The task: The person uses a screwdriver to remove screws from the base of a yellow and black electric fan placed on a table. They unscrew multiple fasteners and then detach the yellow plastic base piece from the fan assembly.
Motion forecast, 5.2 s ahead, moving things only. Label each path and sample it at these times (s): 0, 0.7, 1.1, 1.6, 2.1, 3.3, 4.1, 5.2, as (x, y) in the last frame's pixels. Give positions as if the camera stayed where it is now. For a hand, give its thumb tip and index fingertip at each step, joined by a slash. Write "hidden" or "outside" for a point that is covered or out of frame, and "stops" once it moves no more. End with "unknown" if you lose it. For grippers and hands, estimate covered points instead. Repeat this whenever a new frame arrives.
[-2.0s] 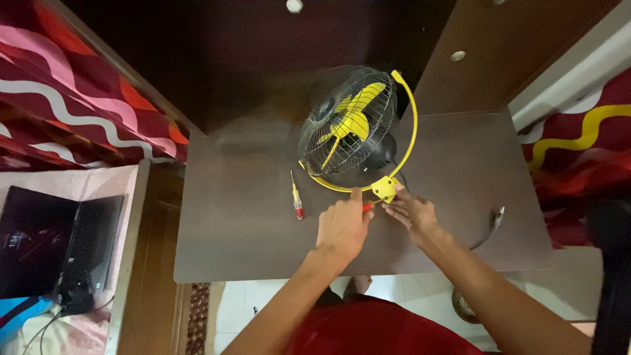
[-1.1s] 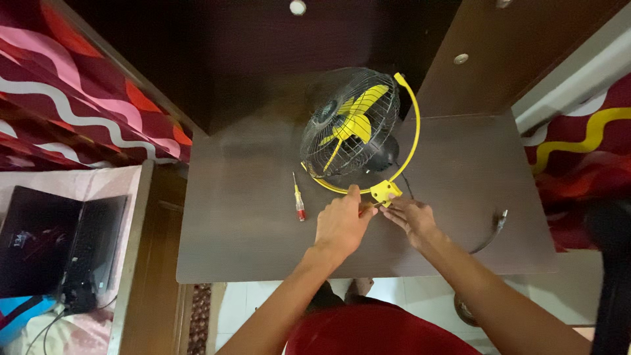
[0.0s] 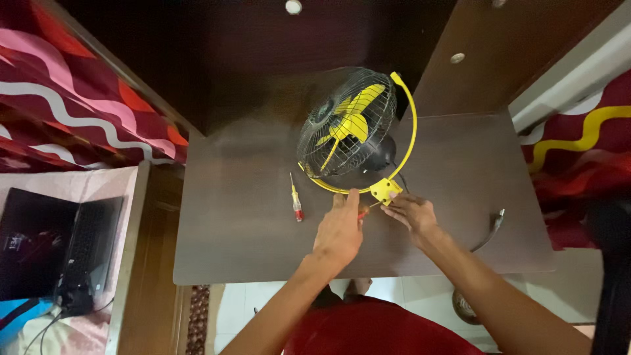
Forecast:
left hand: (362, 221)/(355, 197) (362, 212)/(358, 200) (368, 203)/(346, 205) (371, 203)/(354, 207) (372, 209)/(358, 202) (370, 209)/(354, 197) (378, 210)/(353, 203) (366, 209)/(355, 201)

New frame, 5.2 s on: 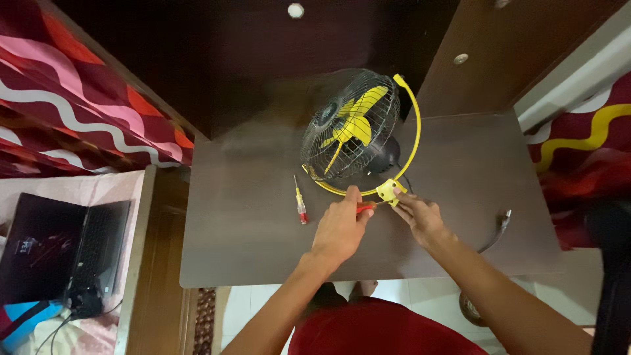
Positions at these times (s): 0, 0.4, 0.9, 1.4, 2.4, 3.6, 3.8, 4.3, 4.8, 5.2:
red-handled screwdriver: (366, 208) (366, 208) (365, 210) (358, 213) (315, 227) (312, 217) stops
yellow plastic cover with holes: (388, 191) (389, 192) (392, 193) (385, 198) (380, 199) (366, 191) (363, 186) (364, 183) (367, 182) (354, 167)
hollow yellow plastic housing: (400, 188) (404, 193) (409, 198) (415, 196) hidden (403, 191) stops
left hand: (369, 211)/(358, 203) (369, 210)/(358, 202) (369, 214)/(357, 207) (360, 216)/(356, 205) (309, 231)/(310, 228) (380, 204)/(348, 175) (370, 198)/(348, 172) (357, 193)/(357, 159) (374, 193)/(362, 168) (358, 177)/(351, 166)
right hand: (397, 192)/(397, 196) (400, 189)/(400, 192) (431, 185)/(413, 193) (435, 184)/(428, 187) (391, 202)/(391, 194) (380, 193)/(373, 192) (379, 191)/(368, 186) (376, 155)/(344, 163) (383, 146)/(343, 153) (367, 156)/(348, 157)

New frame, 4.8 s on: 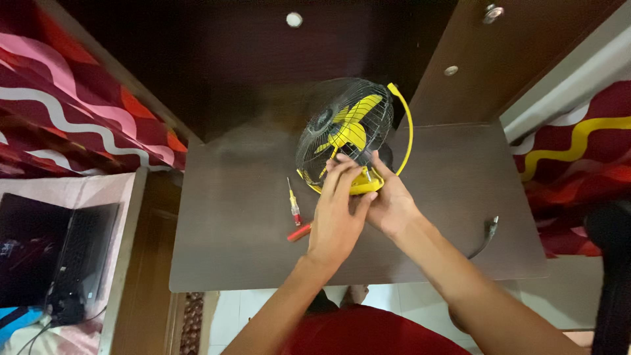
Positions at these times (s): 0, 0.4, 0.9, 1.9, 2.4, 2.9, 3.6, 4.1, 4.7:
yellow plastic cover with holes: (366, 184) (352, 170) (267, 188) (234, 174) stops
small silver screw: hidden hidden hidden (284, 146) (277, 146) (267, 149) (247, 152) (237, 163) hidden
left hand: (370, 196)/(359, 171) (355, 180)/(348, 170) (266, 186)/(262, 193) (244, 183)/(245, 173) (283, 147)/(277, 146) (266, 153)/(266, 150) (246, 157)/(248, 155) (232, 168)/(235, 165) (227, 199)/(230, 195)
right hand: (379, 150)/(340, 157) (363, 160)/(344, 161) (349, 180)/(335, 173) (305, 113)/(274, 131) (303, 116)/(272, 131) (290, 124)/(302, 132) (307, 132)/(337, 125) (309, 130)/(320, 102) (278, 178)/(275, 161)

